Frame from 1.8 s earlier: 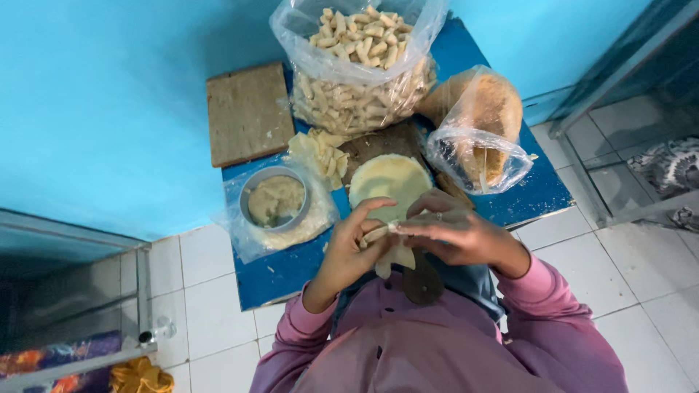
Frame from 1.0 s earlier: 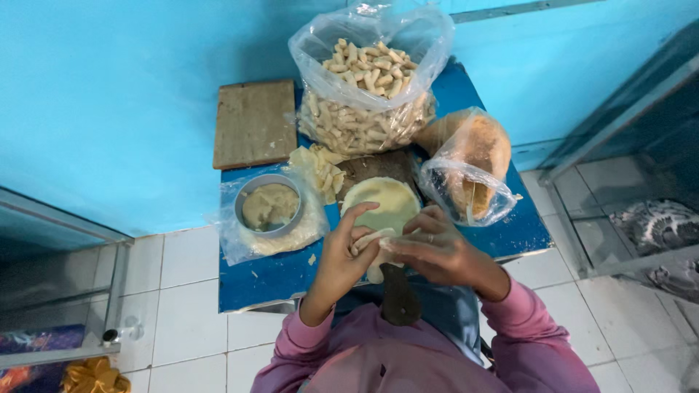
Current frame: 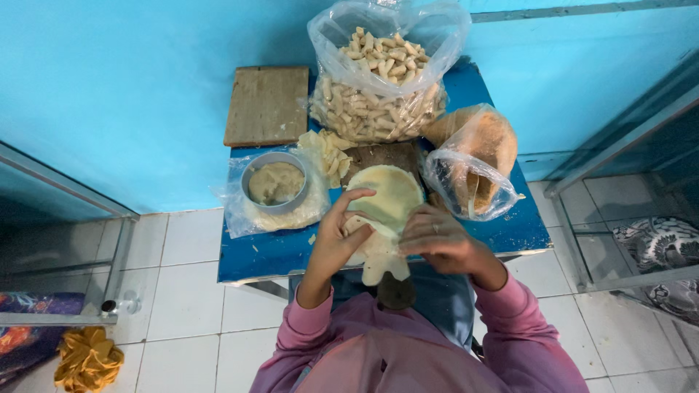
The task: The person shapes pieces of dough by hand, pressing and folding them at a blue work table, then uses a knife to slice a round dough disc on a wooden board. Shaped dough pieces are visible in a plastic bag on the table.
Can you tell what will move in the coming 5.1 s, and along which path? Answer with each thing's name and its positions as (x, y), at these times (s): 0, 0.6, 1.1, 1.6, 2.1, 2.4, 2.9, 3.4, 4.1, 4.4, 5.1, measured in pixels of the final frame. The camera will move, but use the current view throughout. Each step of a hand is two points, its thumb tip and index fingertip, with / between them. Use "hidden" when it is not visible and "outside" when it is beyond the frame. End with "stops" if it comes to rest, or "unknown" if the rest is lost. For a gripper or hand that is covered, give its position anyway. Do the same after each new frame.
thin dough wrapper sheet: (381, 249) (376, 238) (377, 240) (385, 233) (379, 252) (385, 254) (374, 251) (381, 254) (379, 250) (381, 256) (375, 251)
left hand: (374, 229)/(372, 193) (386, 239)/(380, 198) (386, 241)/(380, 197) (387, 240)/(382, 208) (381, 241)/(377, 210) (381, 238)/(381, 207) (376, 236)/(375, 205) (375, 238)/(379, 205) (376, 236)/(377, 203) (380, 240)/(387, 209) (371, 233)/(366, 203)
right hand: (415, 247)/(401, 249) (404, 243)/(395, 234) (408, 249)/(390, 240) (405, 250)/(397, 229) (410, 242)/(400, 242) (416, 249)/(409, 233) (404, 255)/(400, 243) (410, 255)/(404, 250) (404, 254)/(406, 239) (401, 261)/(405, 248) (410, 235)/(413, 206)

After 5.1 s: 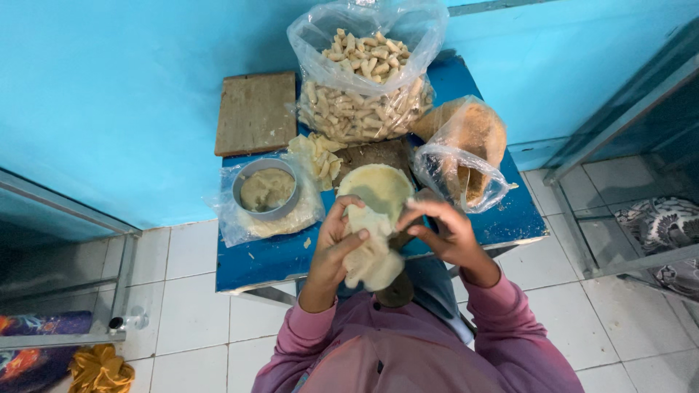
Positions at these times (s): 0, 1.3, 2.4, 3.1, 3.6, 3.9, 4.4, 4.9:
thin dough wrapper sheet: (371, 251) (379, 215) hidden hidden hidden hidden hidden hidden
knife with wooden handle: hidden hidden (438, 213) (441, 201) (447, 204) (447, 204) (441, 203) (400, 205)
left hand: (366, 234)/(360, 204) (349, 220)/(353, 213) (481, 353)/(495, 338) (393, 186)/(404, 179) (401, 185)/(404, 182) (405, 183)/(411, 176) (376, 206)/(374, 190) (377, 227)/(357, 200)
right hand: (405, 233)/(406, 204) (414, 218)/(407, 206) (433, 216)/(453, 182) (447, 213)/(454, 180) (477, 224)/(474, 202) (483, 230)/(474, 204) (451, 245)/(452, 201) (420, 228)/(403, 201)

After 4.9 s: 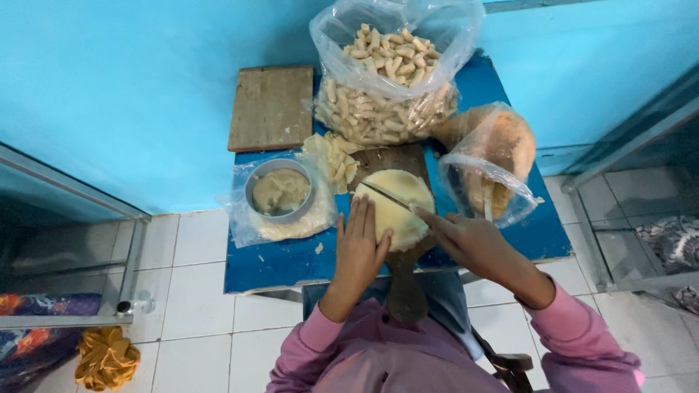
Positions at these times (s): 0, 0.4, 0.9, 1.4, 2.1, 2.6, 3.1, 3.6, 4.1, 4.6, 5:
knife with wooden handle: (415, 211) (410, 216) (408, 216) (403, 215) (392, 214) (396, 215) (384, 213) (394, 217) (466, 214) (415, 234) (404, 233)
dark wooden paddle cutting board: (395, 217) (395, 217) (395, 217) (395, 217) (395, 217) (395, 217) (395, 217) (395, 217) (399, 216) (380, 225) (377, 220)
round stack of dough wrappers: (393, 210) (393, 210) (393, 210) (393, 210) (393, 210) (393, 210) (393, 210) (393, 210) (397, 210) (380, 219) (378, 213)
left hand: (389, 231)/(370, 202) (391, 234)/(371, 205) (392, 240)/(372, 212) (394, 249)/(374, 222) (396, 251)/(377, 221) (395, 250)/(375, 221) (395, 252)/(376, 223) (394, 251)/(375, 220) (437, 329)/(441, 290) (369, 335)/(350, 327) (377, 242)/(369, 215)
right hand: (435, 236)/(418, 206) (434, 241)/(414, 212) (435, 242)/(411, 211) (430, 249)/(402, 212) (423, 238)/(395, 210) (421, 239)/(397, 212) (414, 238)/(389, 210) (419, 239)/(393, 209) (473, 231)/(476, 197) (436, 262)/(422, 226) (425, 266)/(411, 228)

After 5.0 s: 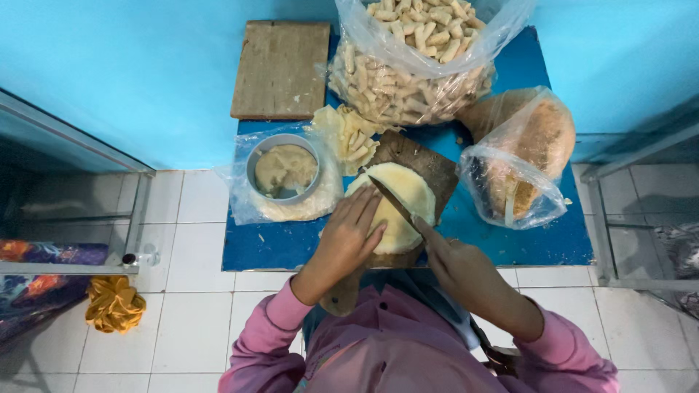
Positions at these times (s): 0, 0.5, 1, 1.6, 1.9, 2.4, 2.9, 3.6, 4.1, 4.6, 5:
knife with wooden handle: (412, 218) (411, 222) (404, 215) (406, 215) (399, 205) (394, 204) (395, 200) (410, 211) (412, 216) (418, 224) (412, 217)
right hand: (430, 255)/(420, 215) (429, 262)/(421, 220) (420, 256)/(413, 216) (422, 256)/(414, 217) (416, 245)/(408, 207) (419, 244)/(404, 204) (414, 238)/(402, 201) (437, 251)/(417, 212) (439, 256)/(420, 219) (445, 262)/(425, 222) (439, 261)/(420, 220)

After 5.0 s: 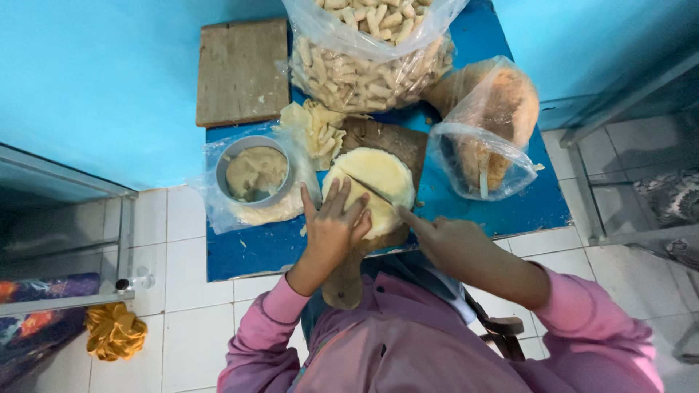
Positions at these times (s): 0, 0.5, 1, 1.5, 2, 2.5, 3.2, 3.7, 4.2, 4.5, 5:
knife with wooden handle: (394, 205) (402, 214) (405, 217) (402, 217) (404, 222) (402, 221) (410, 227) (412, 227) (405, 224) (404, 223) (408, 227)
left hand: (366, 214)/(364, 197) (367, 217)/(367, 200) (366, 217)/(366, 201) (367, 216)/(366, 200) (372, 221)/(369, 202) (413, 262)/(384, 212) (409, 256)/(393, 220) (400, 245)/(392, 217) stops
right hand: (427, 244)/(402, 207) (435, 252)/(412, 213) (436, 258)/(413, 218) (428, 258)/(410, 217) (426, 264)/(414, 225) (424, 263)/(414, 223) (432, 273)/(420, 227) (430, 269)/(422, 227) (421, 263)/(416, 224) (420, 265)/(414, 223) (426, 270)/(419, 229)

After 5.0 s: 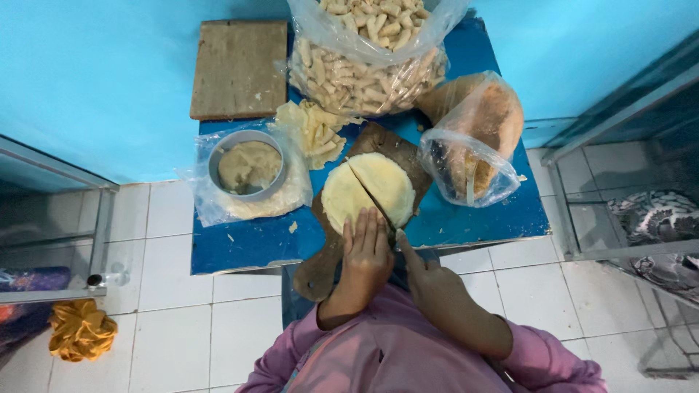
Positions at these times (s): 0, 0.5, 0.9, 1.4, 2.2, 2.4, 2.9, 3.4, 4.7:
knife with wooden handle: (395, 231) (396, 233) (392, 226) (389, 224) (380, 216) (382, 217) (385, 214) stops
left hand: (384, 245)/(379, 216) (384, 244)/(379, 216) (380, 242)/(378, 217) (379, 242)/(376, 215) (377, 244)/(376, 218) (381, 251)/(381, 221) outside outside (395, 246)/(375, 207)
right hand: (411, 274)/(406, 233) (411, 276)/(407, 236) (406, 267)/(401, 228) (404, 264)/(399, 226) (395, 259)/(392, 221) (394, 258)/(390, 219) (395, 253)/(393, 216) stops

